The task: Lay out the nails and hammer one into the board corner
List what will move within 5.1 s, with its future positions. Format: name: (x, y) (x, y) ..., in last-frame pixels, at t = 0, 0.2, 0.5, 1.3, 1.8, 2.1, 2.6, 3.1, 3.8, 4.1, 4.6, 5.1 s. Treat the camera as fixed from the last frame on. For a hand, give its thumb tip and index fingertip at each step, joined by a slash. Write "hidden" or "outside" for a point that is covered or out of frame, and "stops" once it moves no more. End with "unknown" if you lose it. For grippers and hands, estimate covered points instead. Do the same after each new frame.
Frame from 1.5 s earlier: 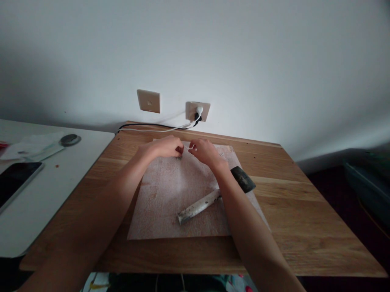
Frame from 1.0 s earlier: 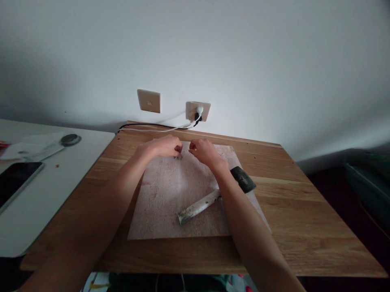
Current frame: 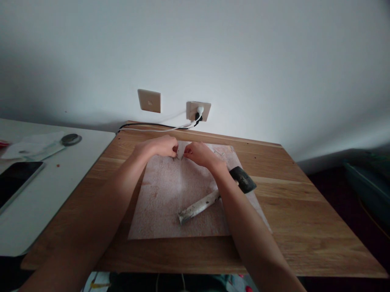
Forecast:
right hand: (181, 158)/(181, 152) (181, 157)/(181, 152) (180, 157)/(180, 152) (178, 158)/(179, 153) (178, 158)/(179, 153) (179, 159)/(179, 154) (180, 157)/(180, 153) (199, 145)/(201, 141) (194, 151)/(194, 147) stops

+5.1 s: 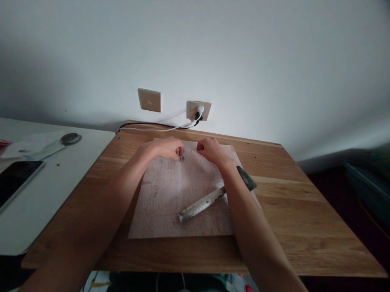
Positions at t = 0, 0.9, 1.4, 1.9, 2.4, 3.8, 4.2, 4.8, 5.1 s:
right hand: (192, 151)/(193, 146) (183, 160)/(182, 156) (181, 158)/(181, 153) (181, 157)/(181, 152) unknown

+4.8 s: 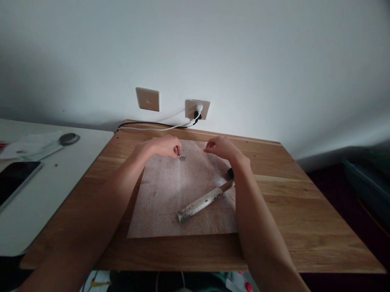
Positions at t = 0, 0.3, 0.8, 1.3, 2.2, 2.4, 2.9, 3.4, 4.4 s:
small metal nail: hidden (204, 151) (194, 153) (187, 158) stops
right hand: (203, 148)/(204, 144) (202, 150)/(202, 146) (192, 153)/(193, 149) (184, 159)/(184, 155) (182, 156)/(182, 152) (182, 156)/(182, 152) (182, 156)/(182, 152) (182, 156)/(182, 152) (209, 149)/(209, 145)

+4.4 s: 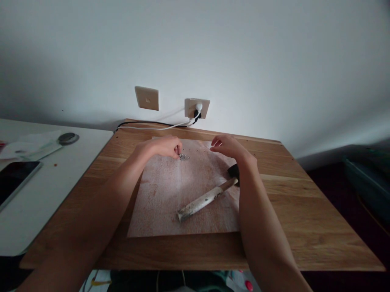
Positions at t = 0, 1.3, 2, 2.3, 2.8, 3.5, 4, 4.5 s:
small metal nail: (211, 150) (189, 158) (188, 157) (188, 157) (187, 158) (187, 158) (187, 158) hidden
small metal nail: hidden hidden hidden hidden hidden (220, 151) (218, 148) (190, 159)
right hand: (209, 148)/(209, 144) (186, 158)/(186, 153) (184, 156)/(184, 151) (184, 155)/(184, 151) (191, 151)/(191, 147) (215, 150)/(217, 147) (211, 147)/(213, 143) (188, 162)/(188, 159)

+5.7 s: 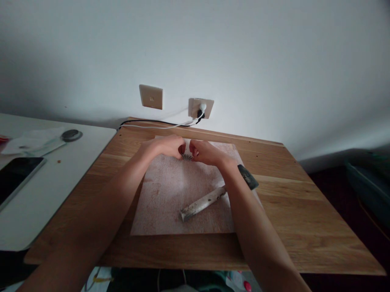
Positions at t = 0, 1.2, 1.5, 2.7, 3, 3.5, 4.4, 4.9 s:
square wooden board: (193, 184) (193, 184) (193, 184) (155, 186) (148, 186) (148, 185) (180, 189) (207, 201)
black-headed mallet with white handle: (217, 193) (217, 193) (217, 193) (168, 192) (159, 195) (160, 195) (195, 197) (230, 211)
left hand: (179, 158)/(181, 157) (164, 156)/(167, 153) (160, 194)/(164, 185) (98, 230)/(108, 204) (79, 224)/(90, 203) (69, 219)/(78, 198) (117, 225)/(115, 203) (146, 233)/(147, 213)
right hand: (186, 157)/(186, 151) (237, 159)/(236, 153) (260, 202)/(259, 190) (217, 223)/(211, 207) (210, 223)/(205, 209) (211, 222)/(206, 209) (244, 221)/(240, 211) (277, 234)/(273, 227)

